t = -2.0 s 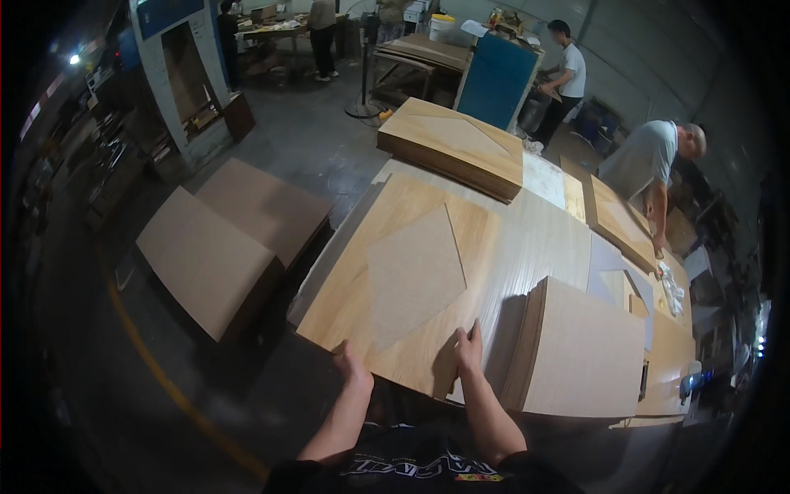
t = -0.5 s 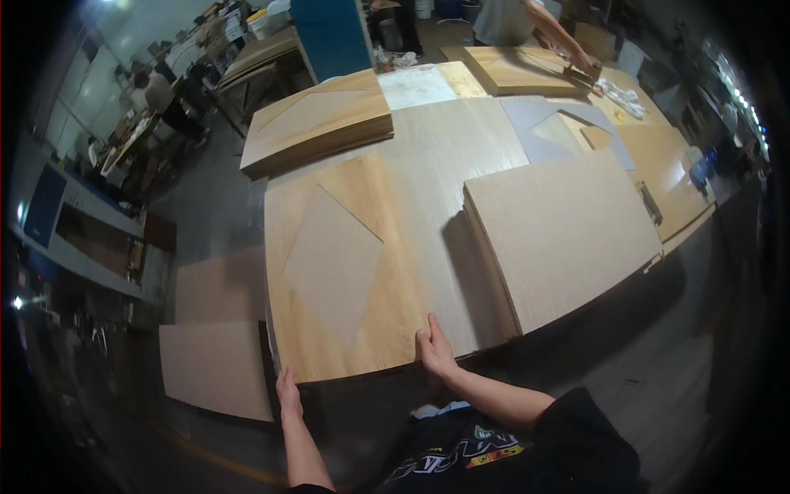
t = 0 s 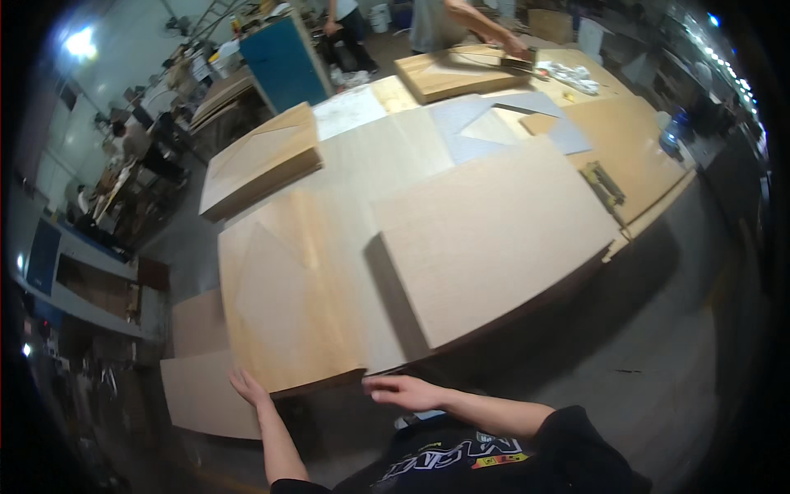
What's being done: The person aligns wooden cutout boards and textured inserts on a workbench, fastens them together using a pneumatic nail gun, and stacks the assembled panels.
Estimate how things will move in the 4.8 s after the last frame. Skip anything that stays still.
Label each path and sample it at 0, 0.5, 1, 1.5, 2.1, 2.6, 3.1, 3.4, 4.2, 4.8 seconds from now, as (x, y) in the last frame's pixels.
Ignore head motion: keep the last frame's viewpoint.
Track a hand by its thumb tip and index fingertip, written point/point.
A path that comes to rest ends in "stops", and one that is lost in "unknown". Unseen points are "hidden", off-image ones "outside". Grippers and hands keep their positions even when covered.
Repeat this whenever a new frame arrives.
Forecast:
wooden board with diamond cutout: (506, 126) (506, 126) (507, 130) (552, 74) (583, 86) (533, 206) (507, 218) (504, 217) (486, 230) (489, 226)
left hand: (240, 367)/(232, 367) (525, 175)/(522, 163) (526, 170)/(515, 143) (565, 121)/(561, 97) (664, 164)/(592, 104) (535, 321)/(536, 275) (511, 315)/(513, 276) (509, 308)/(509, 270) (518, 301)/(508, 262) (519, 299)/(508, 261)
right hand: (373, 397)/(364, 380) (535, 388)/(514, 360) (648, 289)/(647, 274) (653, 226)/(648, 210) (640, 176)/(627, 122) (592, 280)/(569, 245) (584, 215)/(583, 200) (579, 213)/(578, 197) (603, 237)/(592, 212) (602, 234)/(594, 211)

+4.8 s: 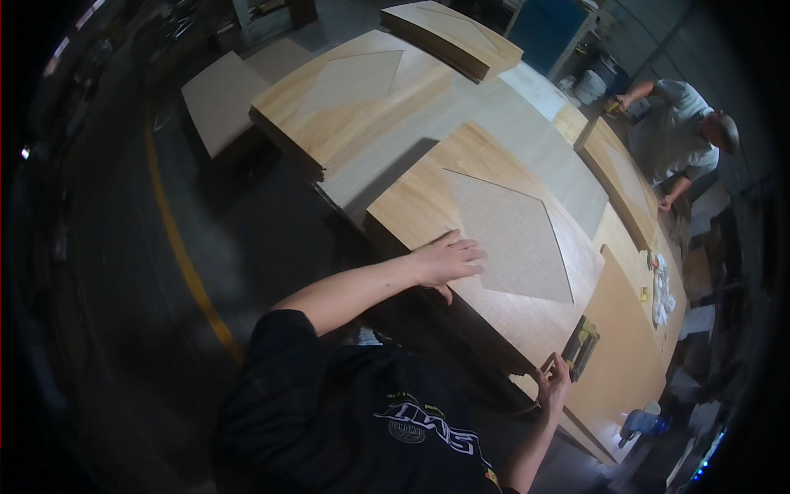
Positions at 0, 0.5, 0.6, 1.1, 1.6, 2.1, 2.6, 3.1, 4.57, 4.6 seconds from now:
wooden board with diamond cutout: (504, 237) (517, 240) (523, 244) (522, 253) (518, 249) (534, 263) (526, 256) (520, 251) (478, 237) (475, 236)
yellow and black pneumatic nail gun: (581, 346) (581, 346) (581, 346) (581, 346) (581, 346) (577, 343) (580, 400) (562, 391) (490, 338) (482, 328)
left hand: (447, 298)/(480, 268) (361, 219)/(365, 207) (361, 218)/(365, 206) (346, 188)/(341, 187) (335, 180)/(332, 179) (498, 349)/(517, 337) (511, 355)/(529, 346) (516, 357)/(531, 346) (381, 240)/(377, 206) (374, 234)/(368, 202)
right hand: (538, 373)/(556, 354) (534, 375)/(544, 366) (534, 375)/(544, 367) (539, 364)/(542, 359) (537, 357)/(540, 354) (560, 332)/(576, 325) (585, 401)/(591, 379) (549, 404)/(559, 374) (474, 356)/(492, 322) (465, 345)/(483, 311)

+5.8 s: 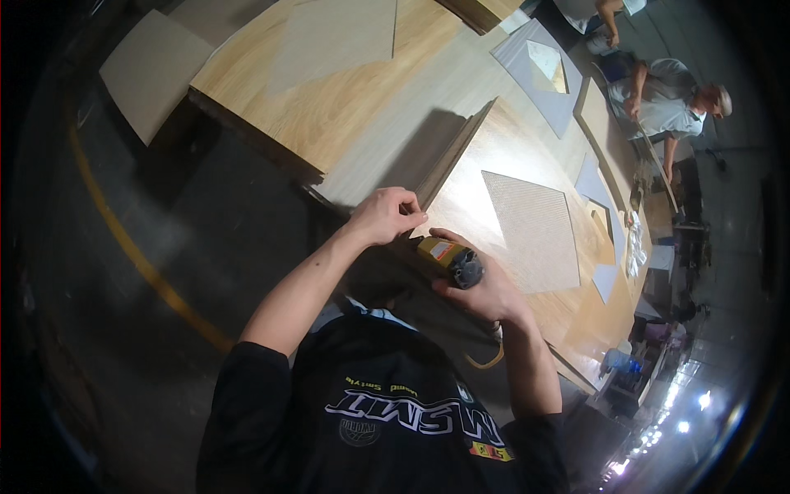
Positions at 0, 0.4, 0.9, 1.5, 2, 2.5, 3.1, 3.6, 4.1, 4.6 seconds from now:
wooden board with diamond cutout: (531, 231) (534, 233) (491, 221) (441, 225) (442, 225) (468, 227) (486, 205) (484, 193) (479, 202) (477, 224)
yellow and black pneumatic nail gun: (449, 261) (501, 287) (577, 299) (599, 250) (601, 254) (586, 322) (495, 100) (483, 102) (484, 100) (554, 241)
left hand: (424, 217)/(412, 220) (411, 242)/(405, 235) (390, 161)/(382, 167) (396, 106)/(391, 111) (398, 109)/(392, 111) (407, 117)/(406, 113) (439, 126)/(436, 125) (441, 128)/(439, 125) (440, 127)/(437, 126) (445, 103)/(440, 101)
right hand: (437, 286)/(438, 232) (482, 312)/(491, 259) (568, 298)/(577, 281) (595, 242)/(592, 245) (596, 244)/(593, 243) (592, 339)/(584, 305) (482, 90)/(480, 97) (476, 90)/(474, 98) (472, 88)/(473, 99) (538, 248)/(553, 224)

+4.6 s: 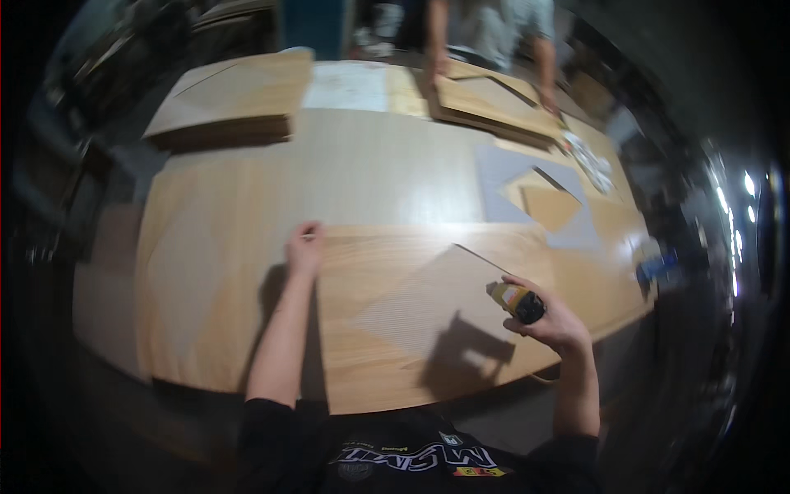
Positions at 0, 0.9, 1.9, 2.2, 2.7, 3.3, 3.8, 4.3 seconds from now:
wooden board with diamond cutout: (438, 309) (455, 308) (360, 409) (221, 386) (158, 335) (166, 288) (167, 289) (196, 308)
beige textured backing board: (438, 309) (443, 308) (361, 409) (224, 379) (164, 330) (169, 287) (168, 288) (196, 308)
yellow and black pneumatic nail gun: (518, 303) (565, 304) stops
left hand: (320, 228)/(316, 226) (310, 336)/(299, 326) (259, 422)/(264, 411) (198, 451)/(201, 442) (179, 416)/(185, 410) (195, 383)/(204, 393) (173, 364)/(182, 369) (247, 378)/(256, 385)
right hand: (506, 326)/(506, 279) (544, 315)/(544, 312) (525, 405)/(511, 383) (329, 356)/(325, 346) (235, 338)/(244, 307) (251, 340)/(272, 306) (235, 379)/(248, 347) (387, 465)/(384, 440)

